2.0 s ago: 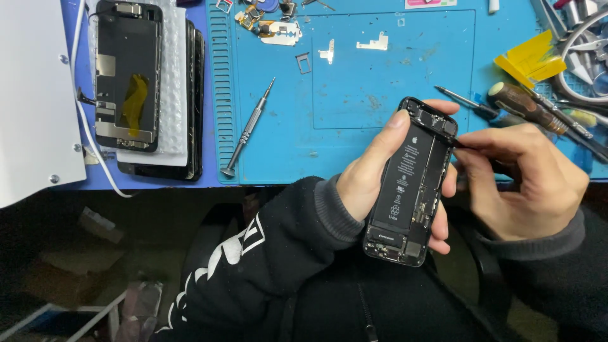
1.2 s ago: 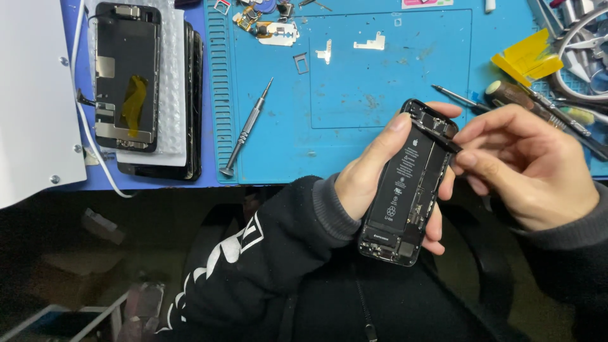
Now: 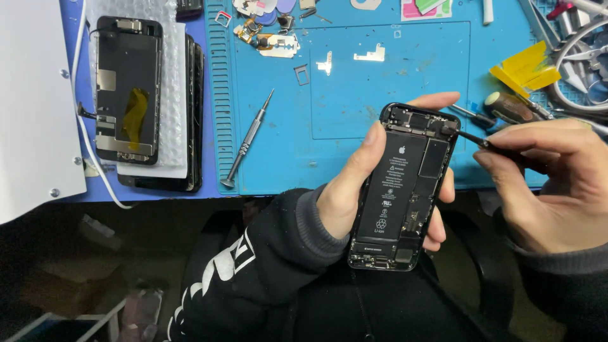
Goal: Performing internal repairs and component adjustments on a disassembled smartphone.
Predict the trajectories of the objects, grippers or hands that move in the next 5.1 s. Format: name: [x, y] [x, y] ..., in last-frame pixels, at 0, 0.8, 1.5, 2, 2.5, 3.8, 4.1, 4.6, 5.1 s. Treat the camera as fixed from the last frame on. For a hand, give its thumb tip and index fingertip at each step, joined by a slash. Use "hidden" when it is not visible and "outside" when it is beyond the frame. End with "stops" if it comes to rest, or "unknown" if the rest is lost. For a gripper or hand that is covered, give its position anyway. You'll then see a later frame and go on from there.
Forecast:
opened smartphone body with battery: [404, 187] [361, 188] [347, 174] [362, 173] [347, 179] [344, 169] [346, 171] stops
straight black tweezers: [513, 155] [438, 155] [466, 152] stops
curved-tip black tweezers: hidden outside outside [572, 132] [511, 150] [430, 178] [448, 184] [439, 180] [443, 182]
left hand: [369, 117]/[432, 108] [321, 143]/[389, 147] [355, 258]/[300, 167] [324, 194]/[353, 181] [344, 205]/[364, 187] [335, 193]/[352, 180] [337, 195]/[354, 182] [336, 198]/[354, 186] [336, 200]/[354, 188]
right hand: [487, 153]/[519, 140] [454, 168]/[446, 145] outside unknown

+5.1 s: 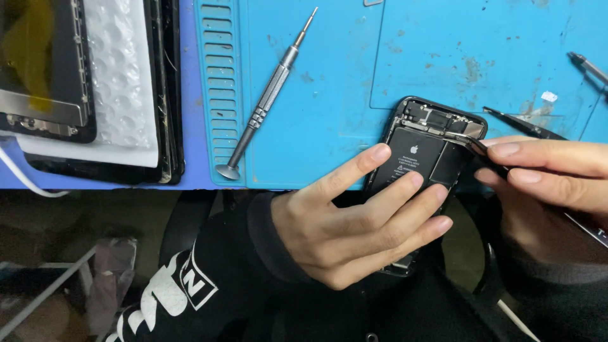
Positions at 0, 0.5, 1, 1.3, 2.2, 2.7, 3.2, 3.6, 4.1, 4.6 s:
curved-tip black tweezers: [532, 188] [535, 191] [533, 190] [529, 199] [526, 195] [527, 195] [530, 190] [534, 186] [527, 199] [536, 211]
left hand: [403, 224]/[438, 213] [403, 228]/[437, 216] [403, 228]/[437, 215] [405, 227]/[441, 218] [400, 228]/[437, 219] [398, 228]/[436, 220] [394, 230]/[436, 220] stops
right hand: [516, 177]/[529, 168] [518, 175]/[522, 167] [522, 178]/[511, 164] [515, 175]/[506, 162] [496, 177]/[512, 178] [514, 178]/[505, 163] [528, 172]/[502, 159] [496, 164]/[513, 166] [485, 176]/[508, 181] [508, 199]/[500, 179]

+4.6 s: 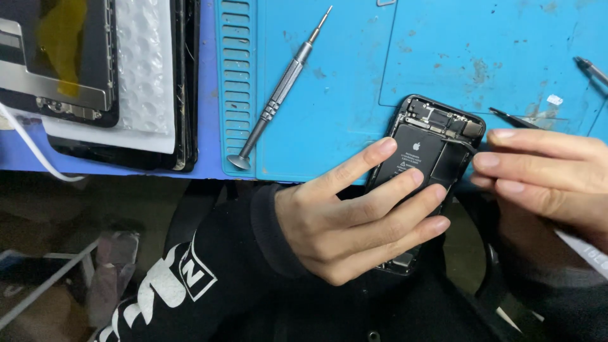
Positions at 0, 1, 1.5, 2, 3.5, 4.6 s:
opened smartphone body with battery: [424, 184] [425, 185] [423, 186] [426, 184] [438, 181] [431, 180]
curved-tip black tweezers: [537, 209] [545, 190] [541, 196] [545, 165] [593, 171] outside
left hand: [397, 221]/[435, 213] [398, 222]/[433, 212] [398, 224]/[441, 215] [397, 223]/[445, 213] [422, 226]/[470, 222] [410, 217]/[459, 206]
right hand: [509, 197]/[502, 177] [544, 185]/[515, 162] [513, 203]/[508, 173] [520, 159]/[510, 147] [517, 144]/[555, 146] [523, 138]/[590, 125]

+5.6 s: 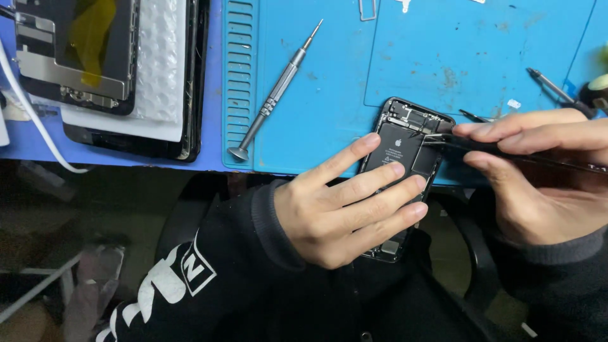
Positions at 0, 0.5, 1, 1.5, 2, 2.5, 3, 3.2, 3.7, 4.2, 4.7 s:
opened smartphone body with battery: [403, 180] [399, 179] [396, 178] [398, 180] [395, 179] [396, 179] [397, 179] [397, 179] [399, 178] [408, 195] [409, 191]
curved-tip black tweezers: [518, 156] [504, 147] [500, 146] [506, 155] [504, 163] [503, 162] [505, 159] [505, 160] [524, 141] outside [569, 179]
left hand: [392, 215]/[413, 201] [387, 216]/[409, 202] [386, 216]/[406, 202] [386, 218]/[408, 202] [382, 216]/[412, 202] [387, 215]/[414, 202] [387, 215]/[410, 202] [389, 213]/[408, 201] [386, 209]/[419, 198] [407, 222]/[444, 212] [411, 218]/[446, 207]
right hand: [476, 143]/[520, 142] [461, 141]/[498, 137] [457, 133]/[470, 141] [459, 132]/[478, 146] [457, 134]/[474, 152] [458, 138]/[500, 146] [460, 139]/[501, 147] [459, 135]/[506, 149] [476, 126]/[517, 127] outside [587, 197]/[598, 176]

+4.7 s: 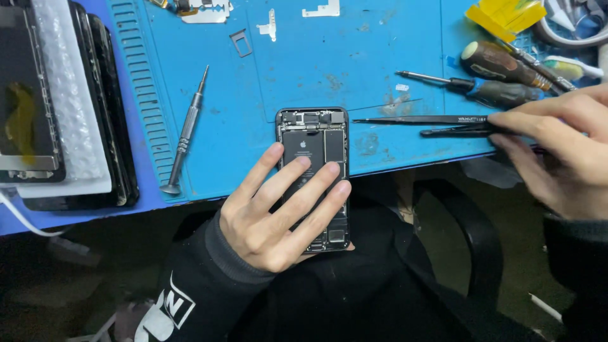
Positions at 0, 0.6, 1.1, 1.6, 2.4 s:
opened smartphone body with battery: [313, 180] [310, 177] [302, 170] [303, 164] [303, 164]
straight black tweezers: [426, 120] [420, 116] [427, 134] [373, 119] [365, 110]
curved-tip black tweezers: [480, 131] [456, 95] hidden hidden hidden
left hand: [326, 202]/[345, 184] [349, 248]/[335, 179] [328, 255]/[311, 158] [301, 148]/[277, 105] [302, 139]/[295, 109]
right hand: [504, 143]/[498, 121] [468, 131]/[463, 104] [415, 133]/[411, 103] [367, 125]/[369, 107] [361, 112]/[357, 99]

